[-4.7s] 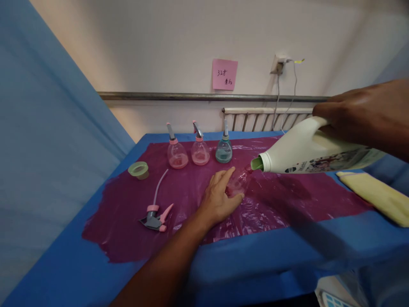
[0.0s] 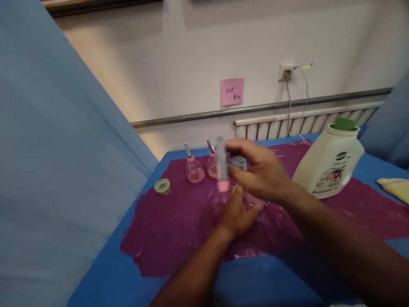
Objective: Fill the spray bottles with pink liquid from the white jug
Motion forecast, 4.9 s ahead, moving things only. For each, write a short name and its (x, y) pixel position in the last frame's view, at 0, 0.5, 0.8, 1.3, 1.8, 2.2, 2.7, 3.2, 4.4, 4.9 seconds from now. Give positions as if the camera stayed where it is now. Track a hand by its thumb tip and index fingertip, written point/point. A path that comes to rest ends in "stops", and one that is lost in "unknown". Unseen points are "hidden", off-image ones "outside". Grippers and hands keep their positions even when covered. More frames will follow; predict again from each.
clear pink spray bottle body: (252, 203) (252, 195) (254, 194) (255, 195) (255, 195) (255, 197) (255, 197) (254, 194) stops
grey and pink spray head with tube: (222, 164) (276, 148) (262, 168) (262, 172) (259, 175) (254, 174) (251, 171) (252, 170) (255, 169) (255, 168)
left hand: (259, 206)/(247, 181) (257, 205)/(246, 179) (258, 205)/(247, 179) (259, 206)/(249, 179) (261, 205)/(249, 177) (259, 205)/(249, 174) (257, 206)/(249, 177) (259, 205)/(247, 173) stops
right hand: (223, 167)/(215, 157) (262, 161)/(265, 149) (255, 180)/(253, 171) (257, 184)/(251, 177) (257, 184)/(252, 177) (252, 184)/(258, 177) (252, 184)/(254, 163) (256, 177)/(254, 168) (254, 181)/(255, 160) (259, 180)/(253, 158)

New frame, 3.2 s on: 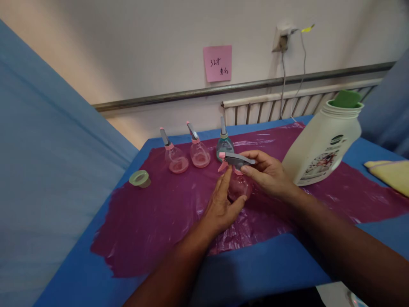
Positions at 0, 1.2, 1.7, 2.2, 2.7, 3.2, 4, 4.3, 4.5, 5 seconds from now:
clear pink spray bottle body: (238, 187) (240, 187) (240, 186) (240, 187) (239, 187) (240, 191) (249, 151) (246, 150) (247, 151) (236, 188)
grey and pink spray head with tube: (235, 161) (239, 159) (239, 159) (240, 158) (239, 159) (241, 159) (256, 125) (254, 127) (254, 126) (236, 158)
left hand: (243, 197)/(231, 164) (243, 197)/(232, 164) (243, 197)/(233, 164) (243, 197)/(228, 163) (242, 199)/(225, 164) (237, 190)/(222, 164) (233, 190)/(230, 170) (233, 191)/(230, 171) (233, 190)/(230, 171) (224, 183)/(223, 169)
right hand: (240, 170)/(238, 158) (238, 174)/(240, 149) (242, 173)/(237, 147) (235, 178)/(240, 153) (240, 175)/(240, 160) (236, 178)/(238, 170) (248, 136)/(251, 135) (246, 136)/(249, 135) (245, 138)/(249, 135) (231, 175)/(233, 167)

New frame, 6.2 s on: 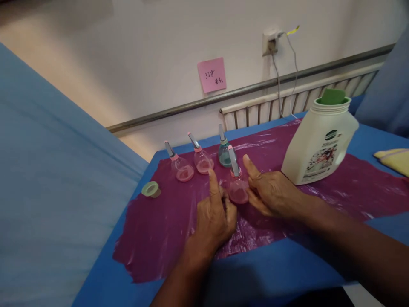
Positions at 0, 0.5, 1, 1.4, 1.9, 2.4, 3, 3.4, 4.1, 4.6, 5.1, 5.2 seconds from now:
grey and pink spray head with tube: (234, 162) (234, 162) (229, 162) (230, 161) (228, 164) (229, 165) (228, 165) (229, 166) (224, 163) (204, 165) (150, 181) (142, 189)
left hand: (226, 200)/(210, 172) (233, 199)/(236, 186) (225, 189)/(219, 176) (232, 172)/(221, 153) (237, 175)/(213, 157) (237, 173)/(214, 159) (236, 173)/(213, 158) (240, 171)/(215, 158) (236, 170)/(209, 155) (220, 166)/(189, 154) (184, 183)/(128, 167) (180, 191)/(121, 176)
right hand: (248, 191)/(244, 160) (249, 182)/(241, 176) (235, 194)/(232, 165) (236, 194)/(230, 172) (236, 195)/(232, 177) (235, 196)/(231, 176) (236, 196)/(232, 174) (236, 197)/(232, 177) (236, 197)/(231, 174) stops

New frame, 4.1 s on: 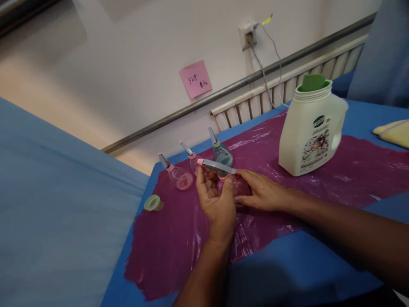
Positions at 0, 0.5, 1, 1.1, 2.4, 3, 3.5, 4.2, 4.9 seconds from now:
grey and pink spray head with tube: (217, 168) (196, 175) (138, 204) (132, 213) (180, 242) (175, 242) stops
left hand: (230, 174)/(201, 163) (211, 174)/(180, 165) (172, 201)/(113, 194) (171, 209)/(108, 204) (179, 252)/(189, 244) (244, 201)/(216, 171) (248, 200)/(224, 174) (250, 202)/(233, 176) (252, 206)/(233, 175)
right hand: (236, 200)/(228, 176) (234, 201)/(228, 175) (234, 201)/(229, 175) (234, 201)/(229, 176) (235, 201)/(230, 177) (241, 183)/(235, 160) (249, 180)/(241, 154) (343, 120)/(351, 94) (320, 131)/(321, 129)

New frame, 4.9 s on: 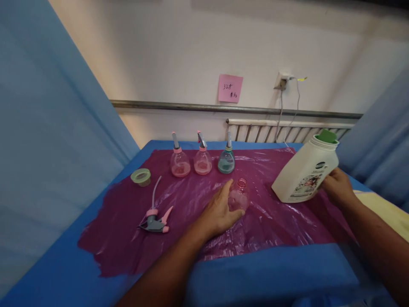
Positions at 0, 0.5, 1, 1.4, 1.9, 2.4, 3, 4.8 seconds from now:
white detergent jug with green spout: (307, 171) (303, 167) (292, 178) (285, 179) (281, 178) (279, 178) (279, 179) (275, 179)
clear pink spray bottle body: (238, 198) (238, 196) (232, 187) (225, 182) (213, 187) (210, 184) (210, 181) (209, 176)
left hand: (243, 213)/(233, 180) (242, 210)/(231, 179) (239, 200)/(225, 173) (232, 194)/(216, 168) (218, 201)/(208, 170) (208, 198)/(209, 168) (206, 194)/(213, 167) (196, 188)/(216, 165)
right hand: (313, 172)/(314, 172) (323, 158)/(321, 157) (305, 164)/(303, 164) (297, 162)/(294, 161) (287, 161)/(287, 162) (283, 160)/(282, 161) (282, 162)/(280, 161) (272, 162)/(272, 160)

